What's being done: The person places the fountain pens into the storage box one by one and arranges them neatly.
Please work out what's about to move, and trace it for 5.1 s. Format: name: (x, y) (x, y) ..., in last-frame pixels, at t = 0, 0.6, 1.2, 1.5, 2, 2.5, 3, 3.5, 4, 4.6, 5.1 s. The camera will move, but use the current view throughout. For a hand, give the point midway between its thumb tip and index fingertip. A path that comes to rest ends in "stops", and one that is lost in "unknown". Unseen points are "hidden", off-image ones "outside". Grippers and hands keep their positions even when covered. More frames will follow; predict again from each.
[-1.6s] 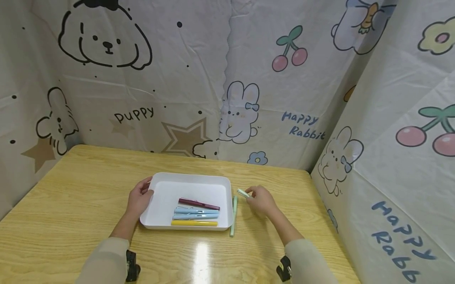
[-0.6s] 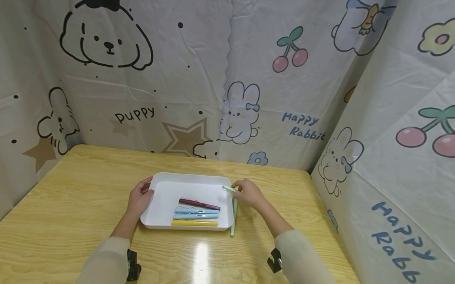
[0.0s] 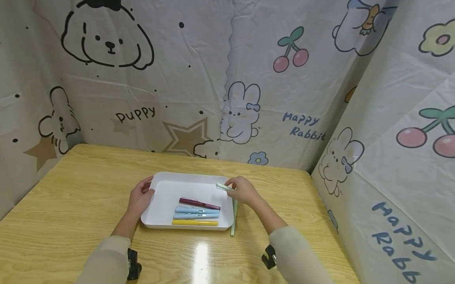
light green fountain pen: (235, 192) (226, 190) (219, 188) (216, 189) (210, 190) (205, 193) (203, 196) (202, 197) stops
right hand: (227, 188) (217, 186) (211, 186) (207, 186) (203, 188) (197, 190) stops

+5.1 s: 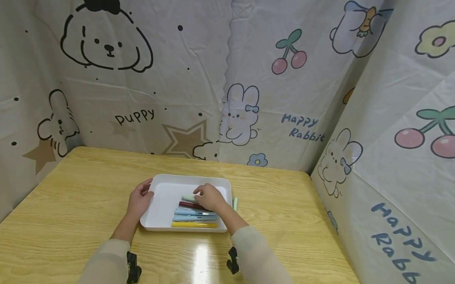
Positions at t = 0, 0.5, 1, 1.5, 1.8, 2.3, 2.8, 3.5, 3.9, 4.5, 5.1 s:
light green fountain pen: (234, 217) (234, 217) (234, 217) (234, 217) (234, 217) (234, 217) (234, 218) (245, 216) (248, 212) (251, 208) (251, 200)
right hand: (196, 194) (203, 189) (215, 186) (229, 185) (235, 189) (236, 198) (235, 203) (237, 204) (240, 205) (244, 201) (243, 194)

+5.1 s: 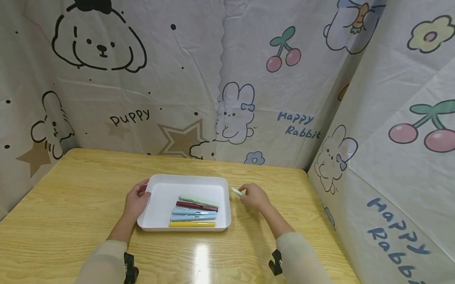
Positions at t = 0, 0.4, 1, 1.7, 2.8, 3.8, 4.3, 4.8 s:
light green fountain pen: (248, 199) (242, 195) (229, 192) (217, 191) (201, 192) (200, 195) stops
right hand: (240, 193) (233, 190) (221, 188) (209, 188) (193, 189) stops

